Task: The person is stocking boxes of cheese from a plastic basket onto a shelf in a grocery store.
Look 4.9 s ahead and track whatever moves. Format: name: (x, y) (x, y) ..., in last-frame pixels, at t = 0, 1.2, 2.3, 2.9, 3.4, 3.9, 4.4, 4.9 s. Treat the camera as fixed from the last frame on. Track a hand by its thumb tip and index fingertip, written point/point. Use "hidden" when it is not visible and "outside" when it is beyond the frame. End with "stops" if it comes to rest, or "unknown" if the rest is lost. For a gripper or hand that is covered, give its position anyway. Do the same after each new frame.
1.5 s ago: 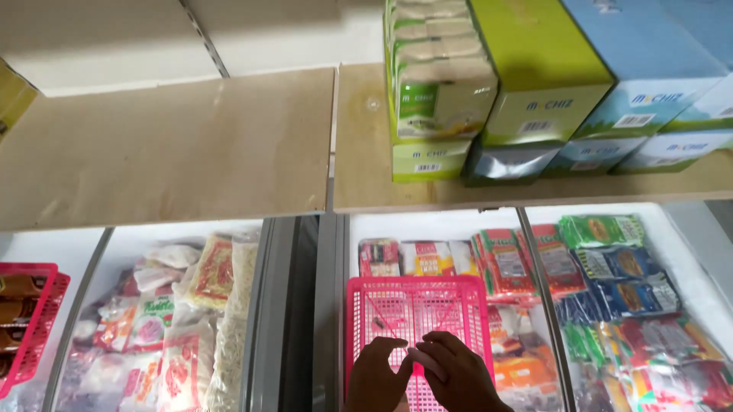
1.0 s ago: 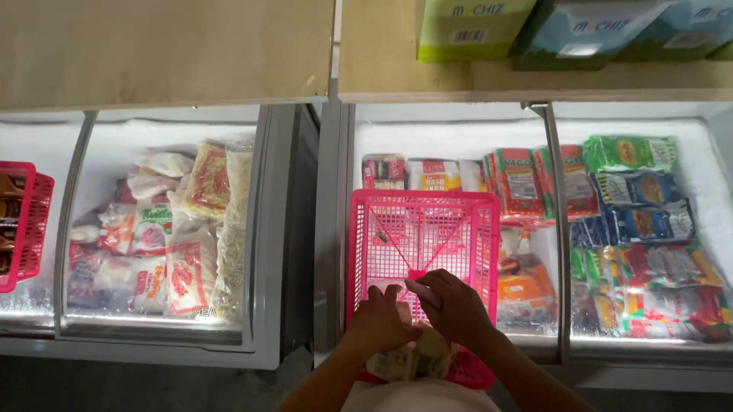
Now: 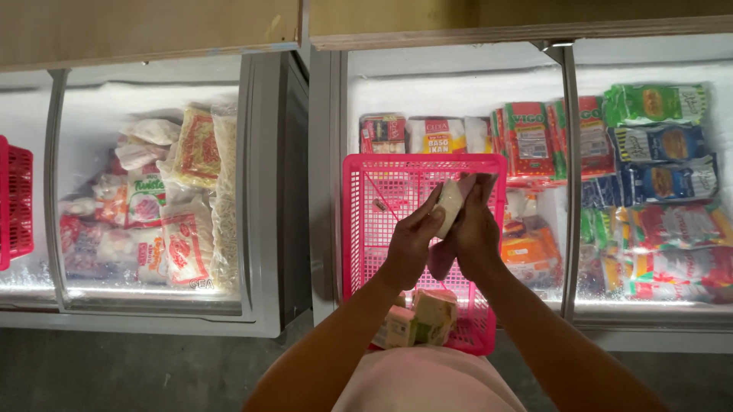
pink cleaning cloth: (447, 246) (464, 225) outside outside outside outside outside outside
small green and cream cheese box: (448, 208) (430, 194) outside hidden outside hidden hidden hidden
left hand: (436, 213)/(446, 191) (407, 192)/(428, 185) outside unknown
right hand: (476, 189)/(451, 191) (446, 202)/(454, 176) unknown

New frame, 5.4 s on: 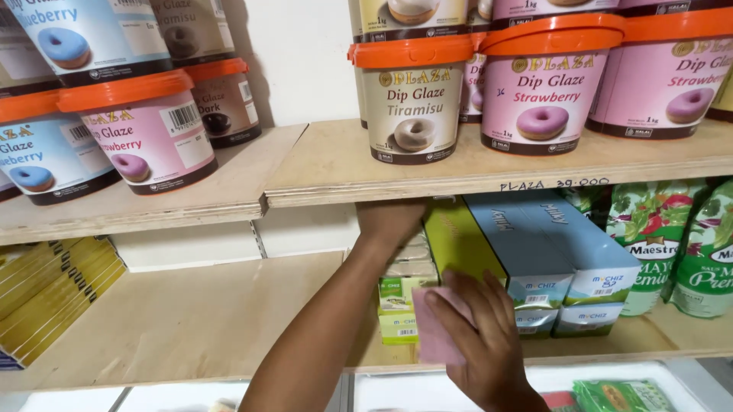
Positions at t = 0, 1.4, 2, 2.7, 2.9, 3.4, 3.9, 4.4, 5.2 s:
pink cleaning cloth: (438, 326) outside outside outside outside outside outside (464, 341) (410, 291)
small green and cream cheese box: hidden outside outside outside outside outside outside (414, 301) (394, 213)
left hand: (426, 193)/(415, 177) outside outside outside outside outside outside (392, 325)/(379, 296) (379, 213)/(369, 202)
right hand: (438, 335)/(433, 296) outside outside outside outside outside outside (447, 337)/(457, 310) (428, 304)/(409, 267)

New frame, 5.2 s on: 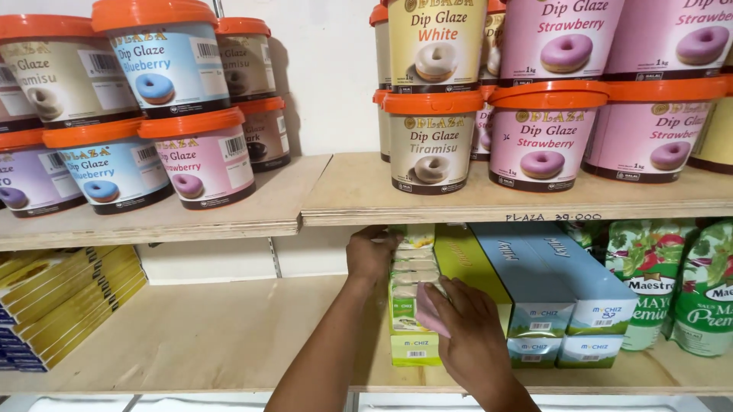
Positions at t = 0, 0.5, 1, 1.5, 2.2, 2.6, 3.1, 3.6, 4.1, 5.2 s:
pink cleaning cloth: (431, 309) (430, 309) (443, 332) outside outside outside outside outside outside (494, 407)
small green and cream cheese box: hidden hidden hidden hidden outside outside outside outside outside (432, 380)
left hand: (401, 235)/(391, 225) (417, 238)/(397, 218) (402, 244)/(372, 230) outside outside outside outside outside outside (415, 399)/(419, 375)
right hand: (447, 322)/(431, 286) (446, 324)/(432, 286) (445, 342)/(436, 308) outside outside outside outside outside outside (454, 408)/(454, 396)

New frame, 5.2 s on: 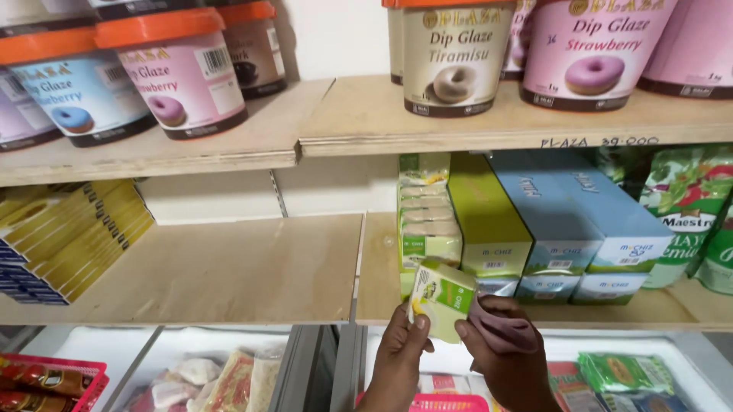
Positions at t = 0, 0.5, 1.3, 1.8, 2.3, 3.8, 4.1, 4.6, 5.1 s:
pink cleaning cloth: (504, 326) (514, 259) (448, 222) (446, 221) (485, 270) outside outside outside outside
small green and cream cheese box: (442, 301) (428, 238) (424, 176) stops
left hand: (424, 319)/(427, 297) (420, 260)/(411, 227) (412, 183)/(398, 169) (412, 179)/(403, 169) (400, 204)/(374, 183) outside outside outside outside/(410, 411)
right hand: (463, 327)/(463, 316) (477, 258)/(488, 231) (448, 225)/(446, 211) (449, 229)/(450, 212) (470, 244)/(472, 225) outside outside outside outside

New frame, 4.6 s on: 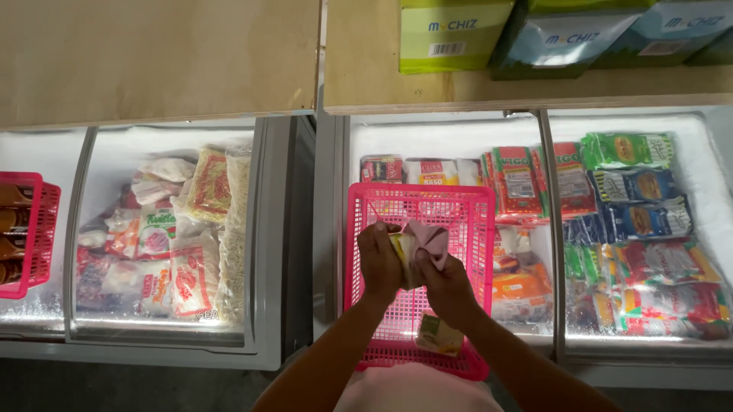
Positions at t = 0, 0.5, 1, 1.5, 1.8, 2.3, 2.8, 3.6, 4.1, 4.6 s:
pink cleaning cloth: (427, 241) (463, 230) (509, 186) (610, 69) outside outside outside outside (443, 208) (431, 262)
small green and cream cheese box: (404, 259) (420, 230) (435, 167) (460, 39) outside outside outside stops
left hand: (383, 226)/(397, 229) (408, 230)/(395, 206) (417, 191)/(406, 140) (445, 52)/outside outside outside outside outside (410, 200)/(410, 185) (433, 305)/(427, 285)
right hand: (425, 254)/(414, 254) (441, 237)/(437, 232) (458, 190)/(483, 145) (540, 68)/(546, 25) outside outside outside outside (436, 213)/(429, 196) (428, 273)/(437, 271)

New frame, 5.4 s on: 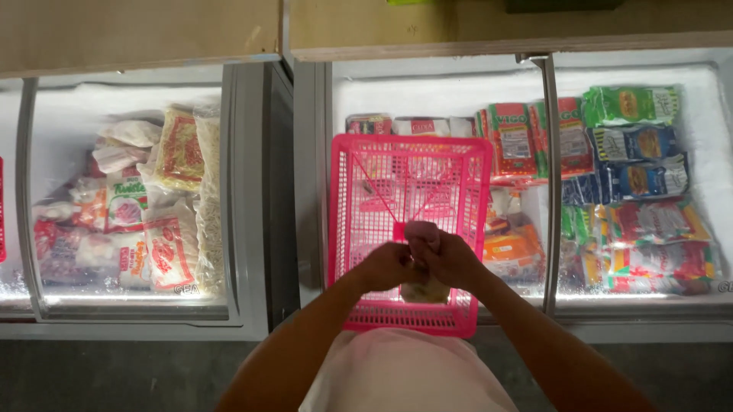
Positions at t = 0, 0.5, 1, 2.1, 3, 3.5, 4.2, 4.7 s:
pink cleaning cloth: (421, 236) (417, 225) (469, 191) (509, 162) hidden hidden hidden hidden
small green and cream cheese box: (424, 286) (408, 235) (444, 238) (444, 112) hidden hidden hidden hidden
left hand: (423, 279)/(414, 269) (400, 192)/(434, 199) (422, 209)/(442, 219) (410, 140)/(401, 80) unknown
right hand: (418, 247)/(419, 246) (416, 230)/(408, 203) (468, 189)/(456, 188) (497, 135)/(497, 115) unknown

